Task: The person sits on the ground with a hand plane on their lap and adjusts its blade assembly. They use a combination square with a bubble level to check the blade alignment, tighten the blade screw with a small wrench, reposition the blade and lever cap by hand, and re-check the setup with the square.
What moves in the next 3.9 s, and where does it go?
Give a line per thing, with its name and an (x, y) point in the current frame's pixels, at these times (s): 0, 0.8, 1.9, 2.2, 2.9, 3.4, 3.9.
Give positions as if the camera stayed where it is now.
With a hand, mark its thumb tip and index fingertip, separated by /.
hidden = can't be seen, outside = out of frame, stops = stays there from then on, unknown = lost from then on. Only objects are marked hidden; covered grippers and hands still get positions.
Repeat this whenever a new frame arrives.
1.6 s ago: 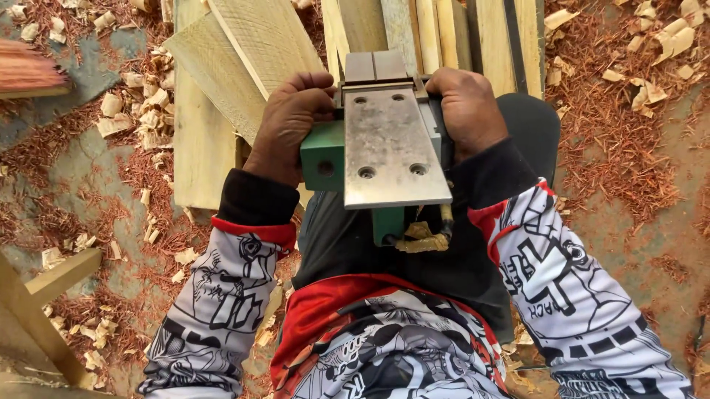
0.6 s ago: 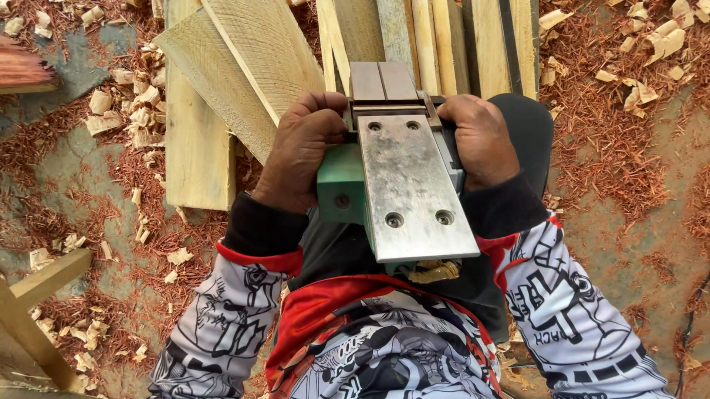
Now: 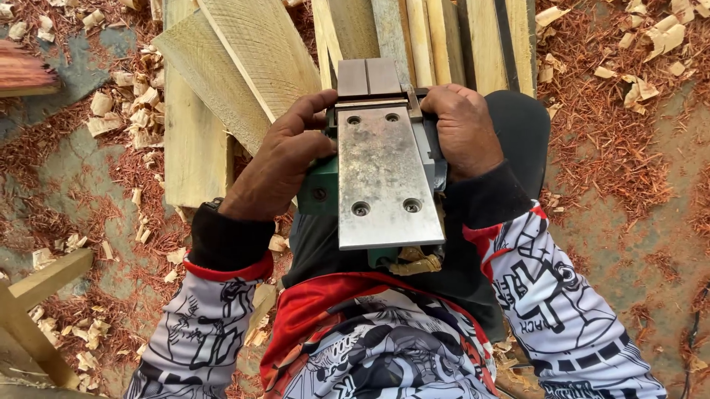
green electric hand planer: (379, 158) (370, 159) (397, 149) (398, 151) (392, 171) (390, 175) (391, 178)
combination square with green bubble level: (506, 50) (506, 50) hidden hidden (355, 175) (352, 177) (366, 178)
left hand: (328, 145)/(345, 97) (326, 142)/(347, 106) (344, 131)/(353, 93) (336, 129)/(351, 95) (333, 129)/(355, 99) (339, 132)/(352, 99) (343, 130)/(364, 110)
right hand: (429, 102)/(422, 111) (613, 47)/(606, 51) unknown

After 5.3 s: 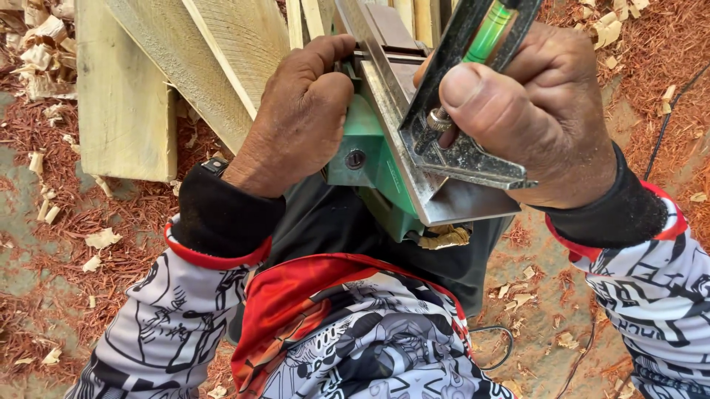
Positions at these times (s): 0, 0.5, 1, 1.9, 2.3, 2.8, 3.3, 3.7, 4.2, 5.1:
green electric hand planer: (399, 135) (414, 119) (407, 118) (404, 117) (403, 118) (411, 121) (415, 123) (423, 123) (417, 122) (402, 126)
combination square with green bubble level: (433, 116) (494, 89) (485, 98) (488, 90) (487, 93) (492, 98) (490, 103) (527, 108) (512, 126) (466, 128)
left hand: (337, 83)/(359, 46) (339, 81)/(354, 41) (332, 82)/(351, 45) (329, 81)/(347, 44) (330, 84)/(346, 45) (336, 83)/(349, 43) (342, 87)/(350, 45) (351, 85)/(353, 43) (343, 85)/(350, 45) (343, 83)/(355, 47)
right hand: (458, 85)/(431, 95) (552, 54)/(532, 62) (529, 69)/(497, 72) (539, 60)/(503, 62) (538, 65)/(503, 62) (541, 72)/(507, 67) (533, 74)/(504, 72) (589, 82)/(553, 84) (568, 97)/(528, 98) (519, 99)/(479, 98)

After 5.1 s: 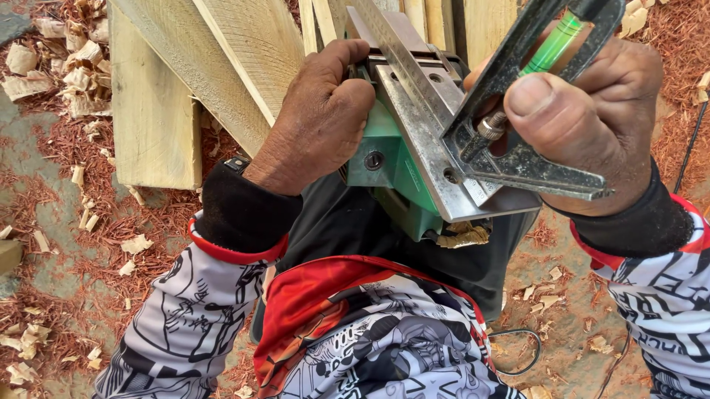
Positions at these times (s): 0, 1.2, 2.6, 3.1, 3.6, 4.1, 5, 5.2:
green electric hand planer: (417, 127) (398, 126) (445, 220) (429, 212) (423, 197) stops
combination square with green bubble level: (480, 127) (583, 41) (533, 3) stops
left hand: (358, 89)/(369, 53) (325, 95)/(353, 55) (389, 215)/(397, 144) (406, 156)/(371, 126) (406, 144)/(387, 132) (409, 144)/(388, 136) (405, 143)/(382, 133) (405, 144)/(381, 133)
right hand: (531, 97)/(492, 98) (602, 27)/(599, 40) (499, 186)/(484, 155) (484, 167)/(468, 150) (472, 139)/(473, 130) (425, 155)/(431, 145) (447, 152)/(444, 141) (447, 158)/(449, 145)

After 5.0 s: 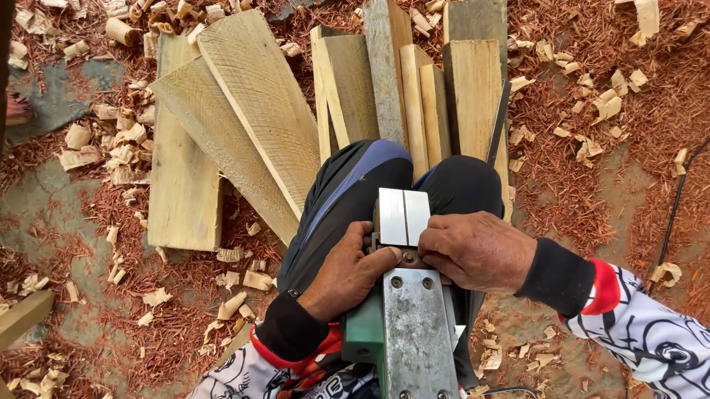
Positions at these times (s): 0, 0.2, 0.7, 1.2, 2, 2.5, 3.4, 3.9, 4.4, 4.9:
green electric hand planer: (409, 297) (410, 297) (410, 297) (413, 301) (413, 277) (413, 329) (389, 301) (403, 304) (409, 308) (407, 310)
small bent metal socket wrench: hidden hidden hidden hidden hidden hidden hidden (247, 181) (413, 252) (408, 258)
left hand: (393, 252)/(377, 230) (394, 251)/(376, 230) (395, 253)/(378, 229) (374, 239)/(380, 235) (381, 244)/(379, 241) (403, 324)/(365, 291) (387, 287)/(331, 265) (360, 276)/(326, 251) (375, 290)/(325, 256) (376, 293)/(325, 259)
right hand: (428, 261)/(426, 251) (428, 262)/(431, 252) (426, 257)/(443, 253) (395, 263)/(398, 251) (413, 213)/(417, 197) outside unknown

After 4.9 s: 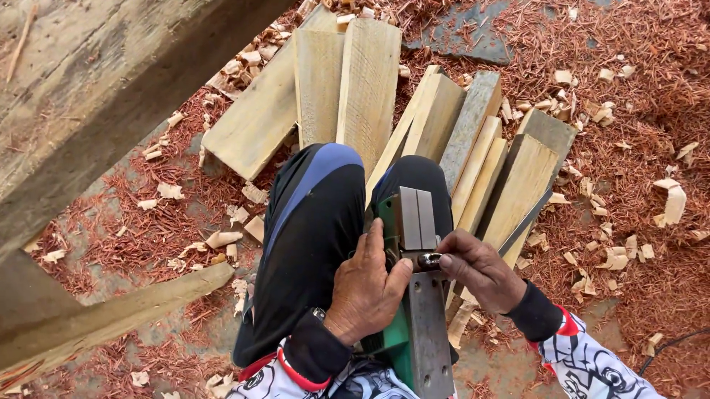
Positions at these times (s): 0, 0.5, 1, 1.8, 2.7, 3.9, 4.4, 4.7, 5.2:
green electric hand planer: (422, 293) (420, 288) (419, 288) (416, 288) (417, 290) (427, 283) (428, 280) (426, 281) (423, 284)
right hand: (445, 257)/(439, 260) (441, 263)/(441, 266) (443, 264)/(443, 267) (451, 268)/(452, 288) (449, 274)/(446, 298) (460, 258)/(473, 273) (457, 255)/(462, 269) (459, 263)/(461, 287) (458, 266)/(455, 294)

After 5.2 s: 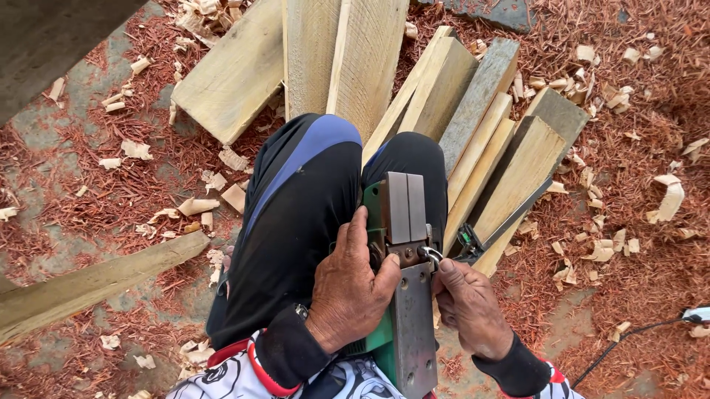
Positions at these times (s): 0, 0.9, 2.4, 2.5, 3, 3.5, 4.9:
right hand: (449, 261)/(442, 290) (452, 250)/(467, 267) (449, 247)/(453, 253) (448, 245)/(454, 250) (447, 252)/(456, 255) (447, 252)/(460, 265) (450, 251)/(453, 282)

